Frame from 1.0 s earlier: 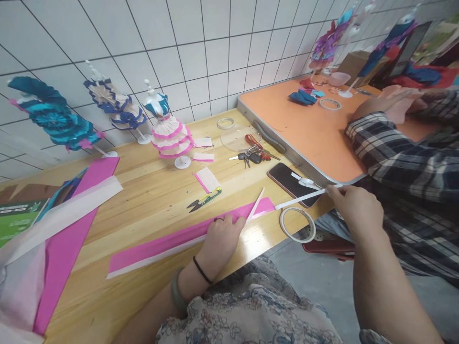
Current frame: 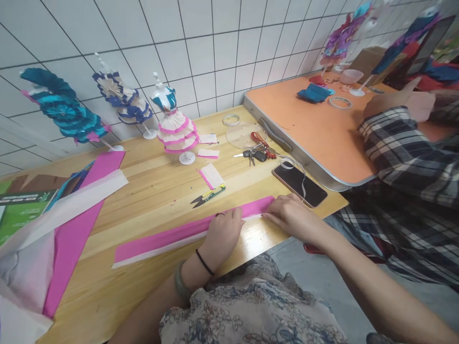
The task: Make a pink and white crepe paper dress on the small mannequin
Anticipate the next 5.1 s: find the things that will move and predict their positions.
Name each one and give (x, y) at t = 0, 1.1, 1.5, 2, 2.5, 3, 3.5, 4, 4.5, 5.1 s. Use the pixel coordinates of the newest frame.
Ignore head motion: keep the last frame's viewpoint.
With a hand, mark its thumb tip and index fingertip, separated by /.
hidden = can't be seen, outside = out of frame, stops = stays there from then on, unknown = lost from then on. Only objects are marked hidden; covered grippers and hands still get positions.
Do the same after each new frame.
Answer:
left hand: (241, 223)/(238, 220) (242, 217)/(237, 218) (242, 218)/(237, 218) (239, 218)/(238, 219) (271, 231)/(266, 218) (273, 231)/(270, 214) (277, 232)/(274, 211) (281, 232)/(275, 211) (277, 234)/(277, 211) (269, 236)/(266, 219)
right hand: (265, 214)/(269, 220) (271, 208)/(279, 219) (270, 208)/(278, 219) (272, 209)/(277, 218) (280, 197)/(280, 207) (297, 205)/(288, 203) (306, 199)/(299, 198) (309, 198)/(302, 194) (287, 212)/(277, 208) (287, 215)/(278, 210)

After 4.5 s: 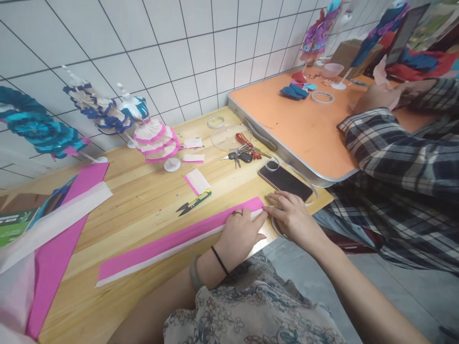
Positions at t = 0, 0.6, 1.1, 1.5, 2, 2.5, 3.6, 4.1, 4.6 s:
long pink and white crepe paper strip: (182, 240) (180, 240) (182, 242) (184, 244) (177, 251) (176, 252) (185, 241) stops
left hand: (264, 237)/(263, 213) (256, 240)/(252, 222) (221, 275)/(217, 241) (155, 287)/(142, 263) (115, 299)/(105, 283) (115, 303)/(111, 287) (111, 301)/(107, 282) (146, 286)/(147, 267) (148, 285)/(146, 265)
right hand: (272, 213)/(263, 210) (273, 216)/(265, 211) (230, 252)/(218, 241) (178, 281)/(163, 269) (163, 287)/(147, 276) (145, 298)/(134, 288) (209, 261)/(201, 243) (156, 295)/(145, 278) (171, 285)/(159, 269)

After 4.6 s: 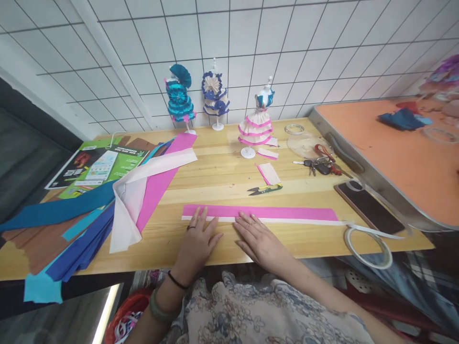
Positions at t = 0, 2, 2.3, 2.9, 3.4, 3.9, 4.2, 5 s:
right hand: (240, 242)/(233, 225) (327, 223)/(320, 211) (328, 229)/(318, 214) (327, 234)/(317, 221) (357, 221)/(350, 213) (350, 221)/(344, 213) (350, 220)/(338, 213) (355, 224)/(346, 217)

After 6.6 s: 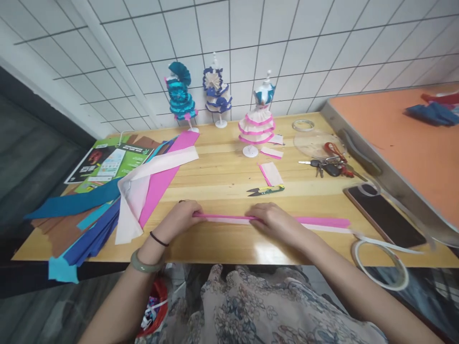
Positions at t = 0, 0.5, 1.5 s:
left hand: (207, 217)/(200, 219) (187, 216)/(187, 216) (183, 216)/(183, 221)
right hand: (253, 219)/(247, 219) (215, 216)/(214, 220) (201, 219)/(201, 219)

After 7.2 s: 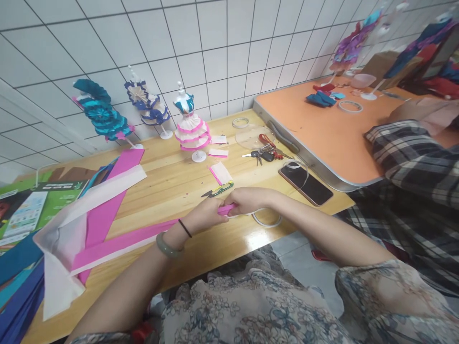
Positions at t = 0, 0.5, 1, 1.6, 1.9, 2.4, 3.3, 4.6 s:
long pink and white crepe paper strip: (147, 236) (149, 237) (155, 241) (153, 246) (152, 247) (155, 246) (152, 246) (145, 246)
roll of double-sided tape: (267, 213) (265, 210) (266, 202) stops
yellow and black thread snips: (217, 190) (217, 190) (217, 190) (218, 193) (227, 184) (272, 234) (251, 234) (248, 227)
left hand: (230, 220)/(227, 215) (228, 223)/(217, 220) (235, 220)/(223, 221) (234, 226)/(226, 226) (233, 221)/(223, 222) (237, 220)/(223, 219) (238, 219)/(230, 222) (237, 210)/(226, 212)
right hand: (232, 215)/(231, 217) (252, 218)/(258, 217) (263, 209)/(266, 212) (222, 198)/(223, 199) (233, 188)/(229, 188) (265, 222)/(260, 227) (250, 223)/(241, 231) (246, 215)/(238, 222)

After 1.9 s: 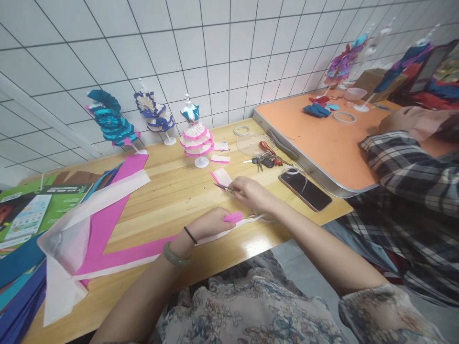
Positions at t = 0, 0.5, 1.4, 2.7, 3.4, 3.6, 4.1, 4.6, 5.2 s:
long pink and white crepe paper strip: (156, 250) (159, 249) (156, 249) (149, 249) (147, 251) (147, 251) (142, 251) (130, 259) (119, 261)
roll of double-sided tape: (267, 210) (267, 210) (267, 210) (267, 210) (267, 210) (267, 210) (267, 210) (263, 207) (258, 181)
yellow and black thread snips: (229, 189) (274, 238) (253, 239) (250, 232) (248, 232) (248, 233) (247, 233) (265, 225) (265, 181)
left hand: (236, 225)/(226, 226) (239, 225)/(225, 223) (240, 223)/(232, 226) (240, 215)/(228, 216) (238, 216)/(227, 216) (239, 216)/(227, 217) (233, 214)/(220, 214) (220, 207)/(207, 210) (211, 193)/(209, 200)
right hand: (235, 193)/(231, 193) (267, 226)/(262, 232) (252, 227)/(243, 236) (248, 220)/(240, 227) (246, 219)/(240, 228) (246, 220)/(241, 229) (248, 222)/(238, 231) (261, 233)/(260, 224) (262, 185)/(261, 180)

